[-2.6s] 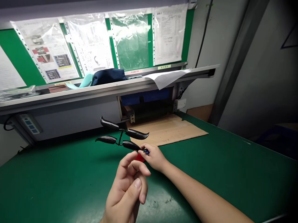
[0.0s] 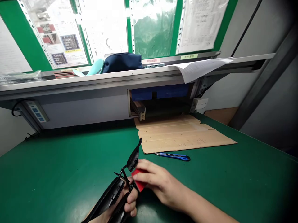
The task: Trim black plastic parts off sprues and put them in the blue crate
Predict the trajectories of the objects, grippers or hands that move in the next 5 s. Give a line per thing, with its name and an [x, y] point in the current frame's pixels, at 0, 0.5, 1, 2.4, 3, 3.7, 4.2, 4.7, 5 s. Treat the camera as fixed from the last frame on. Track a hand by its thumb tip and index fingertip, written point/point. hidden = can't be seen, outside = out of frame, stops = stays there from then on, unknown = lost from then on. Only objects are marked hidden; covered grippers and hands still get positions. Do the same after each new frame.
red square sanding pad: [139, 180] [138, 185] [140, 177] [145, 179] [150, 173] stops
black plastic sprue: [124, 175] [124, 178] [125, 177] [118, 178] [140, 199] [144, 208] [138, 181] [137, 168] [130, 164]
small curved black plastic part: hidden hidden hidden hidden hidden hidden [172, 152] [151, 167] [151, 185]
small curved black plastic part: [134, 157] [134, 158] [134, 158] [132, 155] hidden hidden [154, 161] [127, 153] [134, 144]
large curved black plastic part: [106, 199] [107, 201] [109, 201] [114, 202] hidden hidden [124, 196] [122, 191] [121, 188]
large curved black plastic part: [120, 209] [119, 212] [121, 208] hidden hidden hidden [144, 207] [157, 192] [155, 195]
left hand: [131, 173]/[134, 190] [131, 176]/[135, 187] [131, 175]/[134, 189] [127, 168]/[134, 165] [144, 196]/[136, 206] [151, 210]/[136, 219] [129, 165]/[123, 180] [136, 172]/[134, 180] [119, 159]/[118, 170]
right hand: [147, 178]/[134, 177] [145, 179]/[134, 178] [149, 173]/[137, 171] [149, 176]/[143, 179] [147, 215]/[149, 197] [162, 206]/[162, 206] [162, 153]/[161, 152] [149, 174]/[145, 158] [151, 198]/[149, 186]

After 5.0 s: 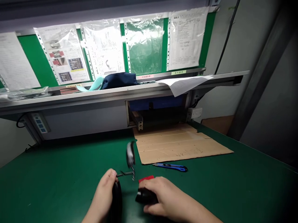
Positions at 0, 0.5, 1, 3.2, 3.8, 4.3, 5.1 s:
blue utility knife: [172, 167] [172, 167] [172, 167] [172, 167] [162, 163] [163, 174] [166, 178]
black plastic sprue: [126, 174] [130, 198] [131, 200] hidden hidden hidden hidden
small curved black plastic part: [147, 196] hidden hidden [136, 194] [128, 191] [129, 196] [131, 207]
large curved black plastic part: [116, 199] [115, 204] [114, 210] hidden hidden hidden hidden
large curved black plastic part: [149, 206] [144, 213] [147, 206] hidden [144, 211] stops
left hand: [115, 168]/[115, 180] [127, 187]/[120, 198] [122, 179]/[118, 192] [133, 193]/[142, 182] [126, 177]/[133, 177] [131, 186]/[138, 195] [131, 198]/[138, 212]
right hand: [147, 210]/[144, 198] [147, 193]/[140, 189] [159, 194]/[151, 190] unknown

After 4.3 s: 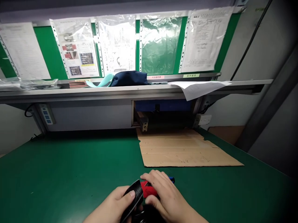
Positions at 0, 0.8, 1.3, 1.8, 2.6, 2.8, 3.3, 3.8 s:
blue utility knife: [169, 180] [170, 184] [170, 182] [159, 198] [172, 178] [171, 176] [171, 181] hidden
small curved black plastic part: [132, 198] [134, 210] [134, 212] [133, 207] [131, 194] [130, 193] [131, 198] [134, 201]
left hand: [136, 189]/[142, 198] [136, 201]/[141, 216] [137, 203]/[140, 218] [136, 200]/[136, 213] [139, 185]/[137, 184] [138, 183]/[139, 184] [136, 189]/[133, 185] [138, 191]/[140, 183]
right hand: [147, 195]/[142, 180] [137, 203]/[148, 201] [139, 209]/[148, 199] [152, 202]/[155, 207] [147, 208]/[149, 191] [148, 206]/[150, 191] [138, 205]/[149, 196] [169, 192]/[166, 204]

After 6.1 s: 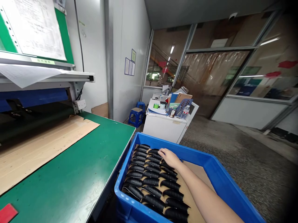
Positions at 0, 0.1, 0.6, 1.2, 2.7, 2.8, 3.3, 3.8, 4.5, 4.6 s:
blue utility knife: [139, 163] [132, 164] [32, 169] outside outside outside [15, 189] outside outside outside
right hand: [157, 152]/[158, 153] [150, 149]/[151, 150] outside outside outside outside outside outside outside outside

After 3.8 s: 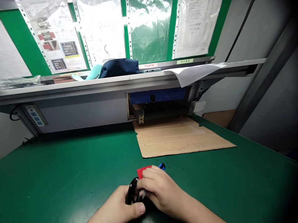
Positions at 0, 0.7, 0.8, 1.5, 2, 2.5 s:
blue utility knife: [160, 167] [163, 170] [164, 169] [167, 173] hidden hidden
large curved black plastic part: [131, 191] [111, 183] [111, 184] [112, 187] [114, 188] [111, 185]
large curved black plastic part: [141, 195] [124, 178] [124, 178] [126, 183] [127, 183] [124, 181]
left hand: [147, 203]/[149, 203] [127, 185]/[123, 168] [126, 184]/[123, 168] [130, 189]/[126, 171] [127, 188]/[124, 171] [127, 186]/[122, 169]
right hand: [144, 185]/[139, 189] [143, 193]/[138, 179] [142, 191]/[139, 180] [144, 195]/[147, 191] [147, 194]/[147, 191] [144, 191]/[153, 186]

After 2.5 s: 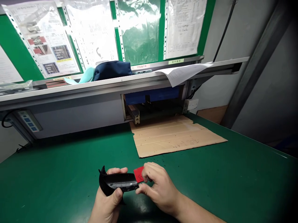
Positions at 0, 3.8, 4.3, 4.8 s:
blue utility knife: hidden hidden [148, 183] [182, 163]

